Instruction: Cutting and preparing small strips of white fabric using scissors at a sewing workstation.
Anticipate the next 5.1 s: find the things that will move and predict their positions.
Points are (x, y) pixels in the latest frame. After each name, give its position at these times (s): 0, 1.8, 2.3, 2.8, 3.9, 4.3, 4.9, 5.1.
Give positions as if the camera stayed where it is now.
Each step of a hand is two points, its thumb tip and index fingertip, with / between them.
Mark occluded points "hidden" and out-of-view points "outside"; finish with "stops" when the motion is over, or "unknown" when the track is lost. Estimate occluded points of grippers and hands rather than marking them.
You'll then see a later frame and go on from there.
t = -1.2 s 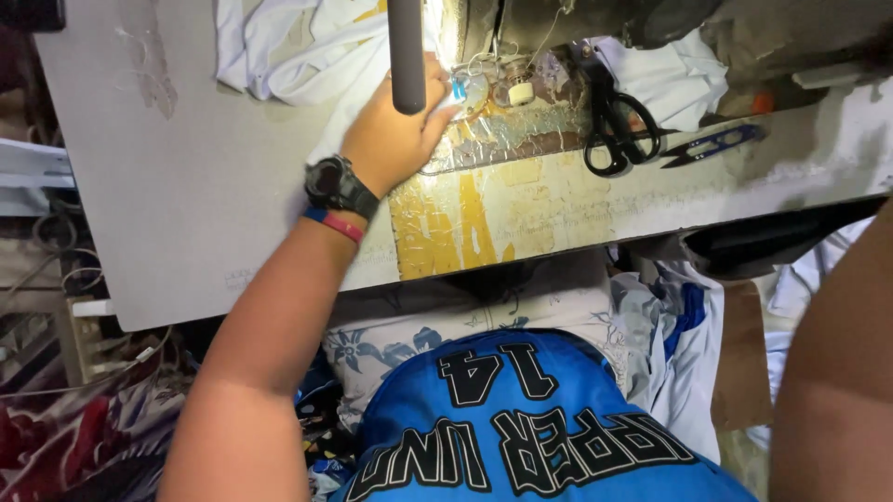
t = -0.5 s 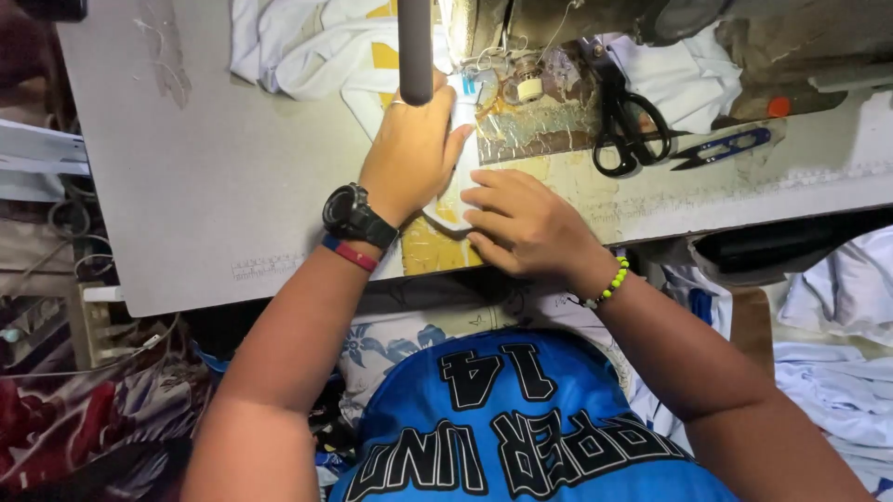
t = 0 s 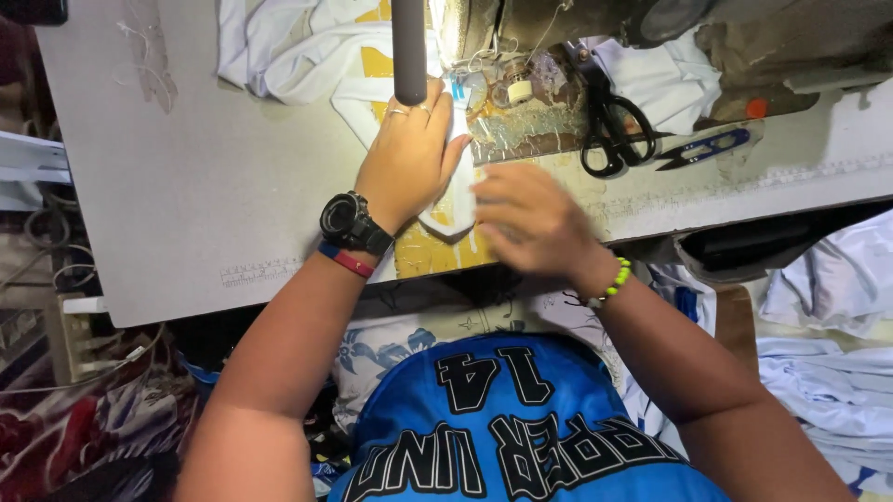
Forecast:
large black scissors: (603, 109) (603, 109) (603, 109) (590, 118) (349, 299) (354, 300) (260, 347) (258, 347)
white fabric strip loop: (449, 179) (442, 168) (440, 169) (278, 210) (214, 237) (259, 252) (216, 296) (213, 295)
left hand: (467, 134)/(449, 98) (460, 119)/(439, 97) (462, 124)/(433, 97) (336, 197)/(277, 130) (298, 214)/(272, 181) (257, 223)/(243, 192) (183, 284)/(178, 273) (179, 289)/(175, 277)

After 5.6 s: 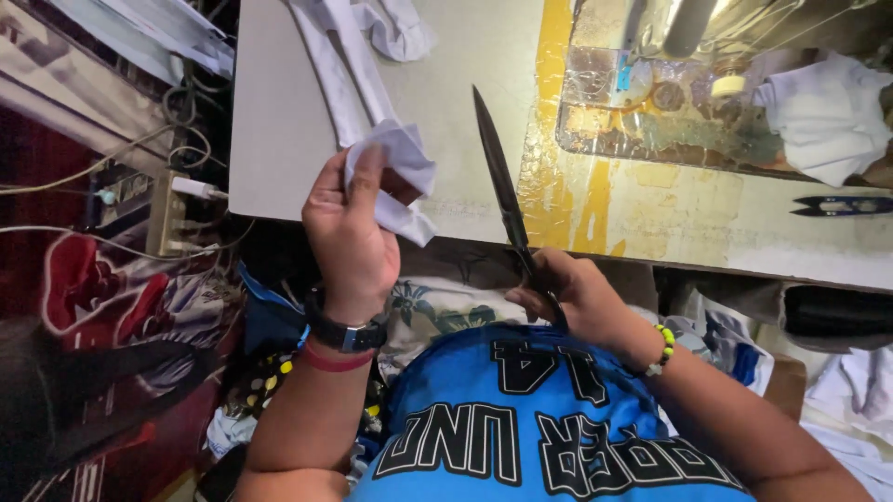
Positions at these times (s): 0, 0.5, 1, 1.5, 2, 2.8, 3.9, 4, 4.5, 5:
large black scissors: (513, 226) (551, 245) (554, 243) (556, 243) (565, 255) (555, 261) outside outside (662, 284) (475, 236)
white fabric strip loop: (395, 174) (497, 161) (502, 160) (505, 161) (483, 182) (488, 186) (700, 242) (765, 190) (774, 141) (774, 141)
left hand: (370, 153)/(373, 146) (484, 134)/(489, 130) (489, 139)/(493, 134) (497, 139)/(501, 133) (502, 144)/(506, 141) (514, 170)/(523, 172) (755, 196)/(739, 210) (788, 135)/(785, 115) (574, 254)/(583, 230) (378, 169)/(371, 158)
right hand: (513, 301)/(521, 292) (540, 316)/(544, 295) (543, 308)/(550, 294) (544, 301)/(553, 295) (561, 329)/(565, 309) (552, 326)/(565, 310) (817, 343)/(853, 343) (827, 368)/(844, 392) (653, 342)/(666, 338) (495, 297)/(509, 298)

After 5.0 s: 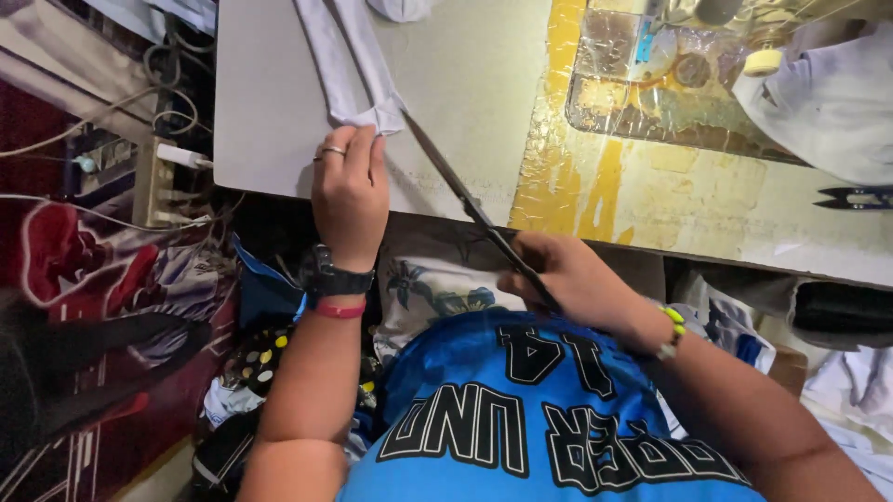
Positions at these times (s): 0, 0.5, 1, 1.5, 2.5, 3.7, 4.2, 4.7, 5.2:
large black scissors: (481, 220) (471, 214) (469, 216) (472, 221) (469, 221) (501, 223) (519, 215) (456, 230) (444, 231)
white fabric strip loop: (349, 63) (349, 63) (349, 63) (352, 67) (353, 67) (361, 60) (337, 55) (328, 89) (328, 96)
left hand: (379, 142)/(371, 130) (373, 166)/(364, 165) (385, 183)/(367, 181) (375, 145)/(375, 146) (373, 142)/(374, 147) (355, 164)/(353, 185) (345, 96)/(342, 97) (360, 158)/(356, 151) (360, 163)/(354, 153)
right hand: (499, 285)/(514, 286) (473, 263)/(492, 268) (473, 266)/(488, 271) (475, 266)/(489, 271) (479, 277)/(494, 280) (509, 283)/(519, 282) (525, 286)/(537, 283) (476, 293)/(485, 289) (468, 298)/(478, 296)

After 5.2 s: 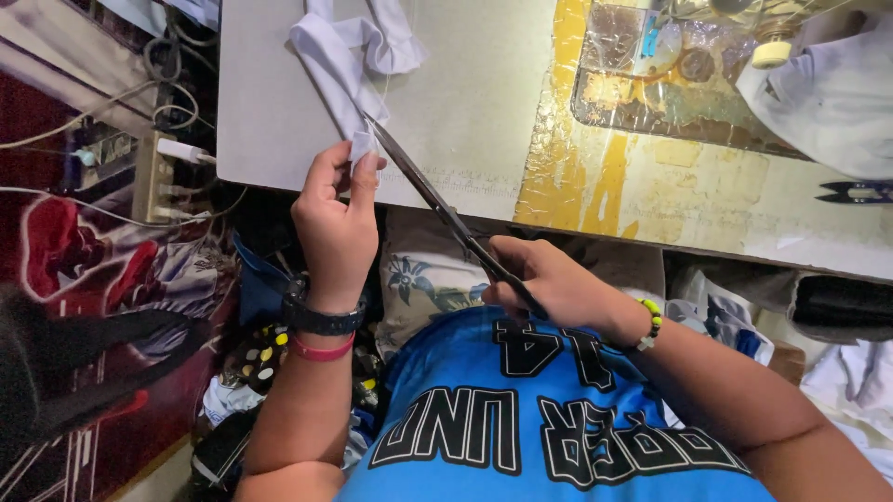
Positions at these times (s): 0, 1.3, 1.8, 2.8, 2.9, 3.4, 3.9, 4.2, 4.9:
large black scissors: (453, 223) (657, 141) (553, 237) (548, 218) (548, 218) (552, 239) (551, 238) (555, 237) (886, 342)
white fabric strip loop: (339, 86) (513, 198) (511, 132) (500, 128) (498, 127) (495, 150) (498, 153) (500, 150) (824, 90)
left hand: (369, 155)/(363, 145) (526, 204)/(528, 189) (529, 122)/(522, 133) (522, 124)/(514, 129) (524, 123)/(516, 127) (543, 135)/(531, 139) (550, 146)/(551, 139) (555, 146)/(555, 138) (778, 168)/(777, 110)
right hand: (478, 290)/(486, 289) (554, 231)/(592, 218) (538, 307)/(544, 287) (532, 276)/(543, 275) (533, 276)/(545, 277) (546, 309)/(551, 293) (540, 300)/(548, 291) (548, 297)/(555, 294) (730, 350)/(739, 360)

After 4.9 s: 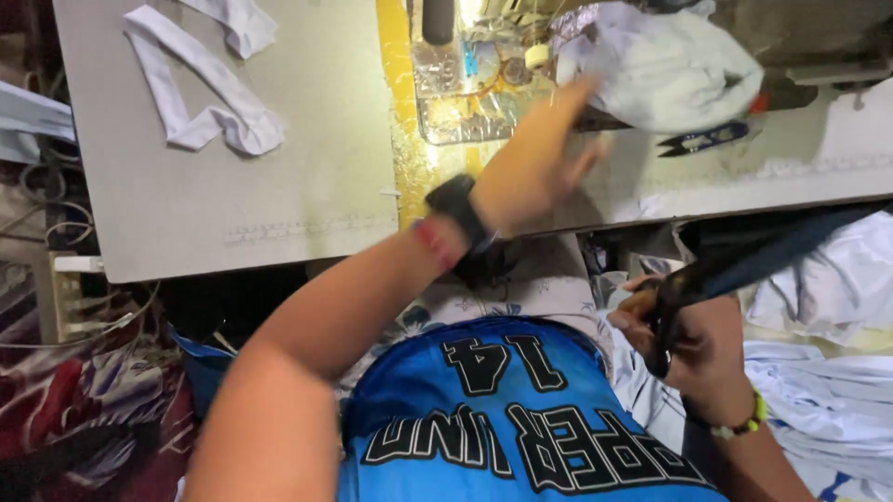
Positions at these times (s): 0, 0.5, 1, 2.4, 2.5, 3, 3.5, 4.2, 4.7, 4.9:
large black scissors: (726, 272) (477, 240) (426, 219) (357, 268) (360, 266) (388, 249) (335, 280) (327, 282) (389, 207) (410, 172)
white fabric strip loop: (202, 86) (202, 86) (202, 86) (180, 164) (182, 166) (192, 168) (179, 201) (181, 201) (221, 246) (321, 309)
white fabric strip loop: (234, 21) (234, 21) (234, 21) (190, 111) (194, 111) (202, 117) (188, 147) (184, 132) stops
left hand: (602, 143)/(585, 94) (366, 232)/(366, 221) (279, 212)/(274, 225) (239, 245)/(214, 259) (248, 247)/(227, 257) (236, 216)/(242, 219) (234, 254)/(223, 250) (231, 252)/(224, 249) (277, 283)/(286, 286) (337, 312)/(327, 313)
right hand: (610, 314)/(623, 321) (486, 305)/(508, 300) (429, 280)/(453, 283) (397, 324)/(418, 321) (406, 327)/(427, 325) (412, 314)/(430, 311) (367, 331)/(386, 332) (366, 342)/(383, 340) (365, 305)/(382, 289) (373, 285)/(402, 265)

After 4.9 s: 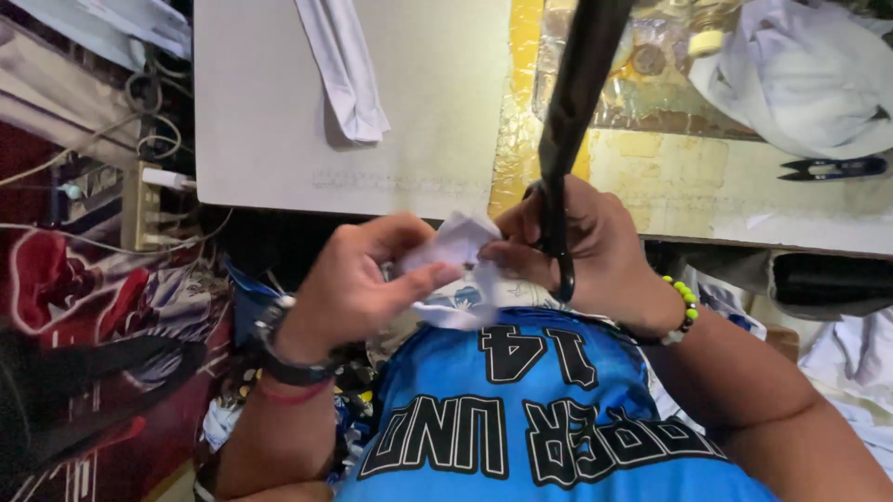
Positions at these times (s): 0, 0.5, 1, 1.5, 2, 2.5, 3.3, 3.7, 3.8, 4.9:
large black scissors: (561, 139) (649, 143) (533, 245) (528, 231) (523, 231) (522, 225) (531, 225) (537, 242) (536, 238) (608, 281)
white fabric strip loop: (453, 262) (469, 187) (468, 138) (464, 135) (452, 129) (457, 132) (452, 130) (472, 139) (472, 138) (508, 161)
left hand: (452, 270)/(439, 269) (492, 187)/(486, 183) (481, 134)/(484, 133) (481, 139)/(480, 133) (466, 130)/(463, 130) (472, 141)/(467, 142) (474, 123)/(471, 126) (502, 142)/(486, 138) (503, 144)/(484, 141) (546, 155)/(539, 155)
right hand: (489, 251)/(529, 235) (532, 218)/(563, 220) (525, 310)/(525, 291) (511, 293)/(520, 281) (506, 296)/(518, 284) (507, 290)/(515, 279) (518, 289)/(530, 286) (528, 307)/(531, 291) (528, 304)/(533, 289) (569, 325)/(578, 321)

